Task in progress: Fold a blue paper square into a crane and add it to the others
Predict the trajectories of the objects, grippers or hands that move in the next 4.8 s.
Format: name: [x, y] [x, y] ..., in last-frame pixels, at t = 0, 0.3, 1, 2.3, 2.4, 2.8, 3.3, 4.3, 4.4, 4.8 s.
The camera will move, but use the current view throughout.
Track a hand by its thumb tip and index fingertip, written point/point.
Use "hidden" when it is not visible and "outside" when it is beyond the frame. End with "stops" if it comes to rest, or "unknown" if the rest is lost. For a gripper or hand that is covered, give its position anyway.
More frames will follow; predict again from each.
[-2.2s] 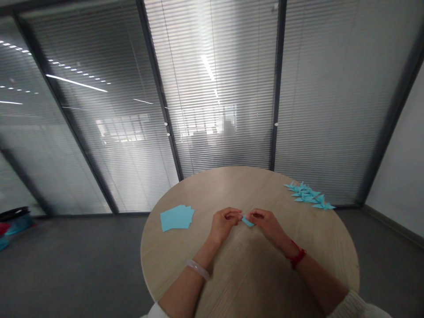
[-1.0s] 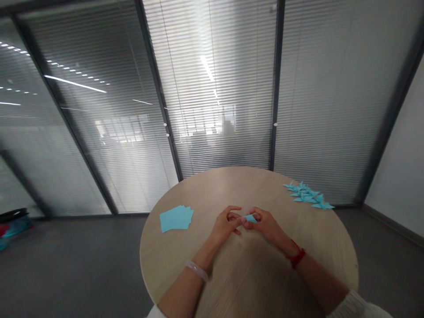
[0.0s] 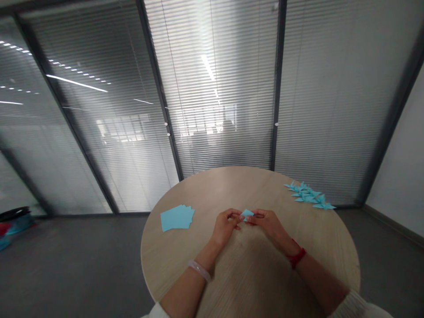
partly folded blue paper crane: [247, 215] [247, 218] [242, 225] [240, 223] [241, 221] [244, 217] [247, 220] [246, 217] [246, 221] [240, 222]
left hand: [245, 217]/[244, 216] [246, 219]/[246, 214] [245, 218]/[245, 219] [244, 217]/[243, 216] [240, 212]/[244, 215] [247, 220]/[247, 224] [251, 226]/[250, 231] [248, 221]/[248, 228] [245, 218]/[248, 224] [241, 215]/[244, 224]
right hand: [247, 218]/[246, 217] [246, 223]/[247, 223] [245, 221]/[246, 229] [246, 220]/[244, 220] [246, 218]/[245, 219] [248, 216]/[246, 218] [250, 215]/[250, 219] [247, 218]/[248, 215] [247, 220]/[249, 213] [244, 226]/[245, 221]

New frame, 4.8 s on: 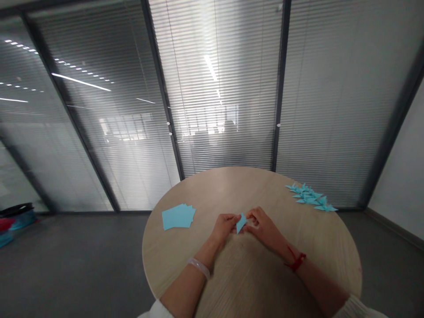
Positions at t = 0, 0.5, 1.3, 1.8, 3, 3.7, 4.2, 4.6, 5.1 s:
left hand: [243, 215]/[245, 224] [242, 215]/[246, 224] [241, 214]/[245, 214] [249, 225]/[249, 222] [244, 216]/[240, 209] [244, 214]/[235, 209] [243, 214]/[235, 211] [244, 219]/[241, 213] [243, 213]/[248, 221]
right hand: [245, 226]/[246, 221] [243, 233]/[243, 230] [247, 217]/[245, 223] [253, 213]/[250, 216] [246, 217]/[248, 221] [249, 215]/[252, 222] [247, 217]/[249, 222] [246, 219]/[248, 221] [245, 221]/[247, 220]

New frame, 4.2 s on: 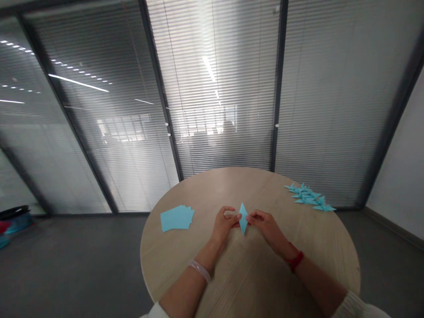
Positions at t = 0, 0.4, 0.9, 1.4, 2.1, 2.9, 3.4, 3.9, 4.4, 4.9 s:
partly folded blue paper crane: [243, 218] [243, 219] [244, 216] [237, 216] [238, 217] [244, 222] [248, 226] [242, 217] stops
left hand: [242, 215]/[234, 211] [243, 220]/[240, 214] [242, 213]/[248, 222] [238, 211]/[240, 213] [239, 213]/[241, 216] [244, 216]/[243, 209] [249, 224]/[249, 217] [244, 218]/[242, 214] stops
right hand: [246, 218]/[249, 222] [245, 220]/[247, 221] [245, 222]/[247, 220] [244, 231]/[239, 219] [243, 231]/[240, 221] [249, 215]/[246, 219] [251, 213]/[249, 216] [243, 220]/[245, 220] stops

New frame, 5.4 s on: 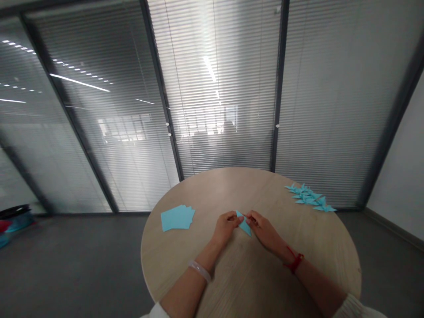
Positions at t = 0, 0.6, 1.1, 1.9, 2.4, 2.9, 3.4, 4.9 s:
partly folded blue paper crane: [244, 224] [245, 220] [245, 218] [241, 213] [241, 216] stops
left hand: [246, 218]/[244, 220] [243, 215]/[242, 220] [240, 211]/[242, 220] [235, 208]/[235, 213] [241, 216]/[237, 215] [242, 216]/[238, 215] [243, 216]/[240, 215] [248, 223]/[243, 217]
right hand: [246, 219]/[245, 224] [244, 220]/[246, 224] [245, 218]/[246, 222] [251, 213]/[251, 219] [246, 220]/[245, 212] [245, 223]/[242, 221] [245, 219]/[245, 220] [248, 220]/[252, 222]

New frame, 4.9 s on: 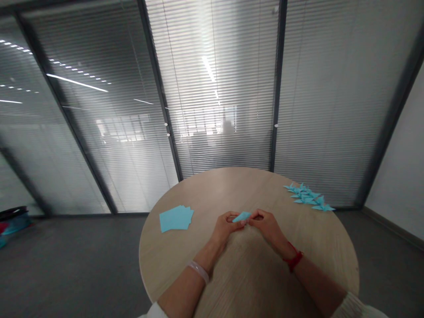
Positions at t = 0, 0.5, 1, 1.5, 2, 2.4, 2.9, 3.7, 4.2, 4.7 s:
left hand: [246, 223]/[242, 217] [244, 221]/[239, 217] [243, 221]/[239, 217] [242, 217]/[233, 209] [241, 217]/[233, 209] [241, 217]/[233, 209] [243, 220]/[239, 212] [243, 219]/[242, 221] [243, 220]/[242, 221] [245, 223]/[244, 223]
right hand: [247, 220]/[251, 221] [245, 220]/[251, 208] [245, 219]/[250, 209] [247, 218]/[252, 205] [248, 217]/[251, 205] [247, 217]/[251, 206] [247, 219]/[247, 211] [245, 219]/[239, 214] [246, 219]/[238, 215] [245, 218]/[240, 218]

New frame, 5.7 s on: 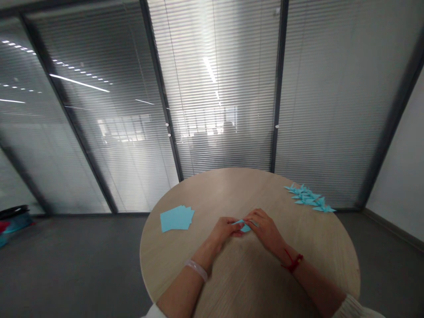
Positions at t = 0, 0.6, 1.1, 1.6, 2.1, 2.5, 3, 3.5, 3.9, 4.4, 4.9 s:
left hand: [246, 225]/[246, 227] [245, 221]/[248, 227] [240, 215]/[245, 222] [243, 218]/[243, 220] [243, 219]/[243, 222] [244, 219]/[243, 222] [245, 220]/[243, 225] [244, 219]/[243, 226] [243, 218]/[241, 225] [241, 217]/[240, 224] [238, 217]/[240, 222]

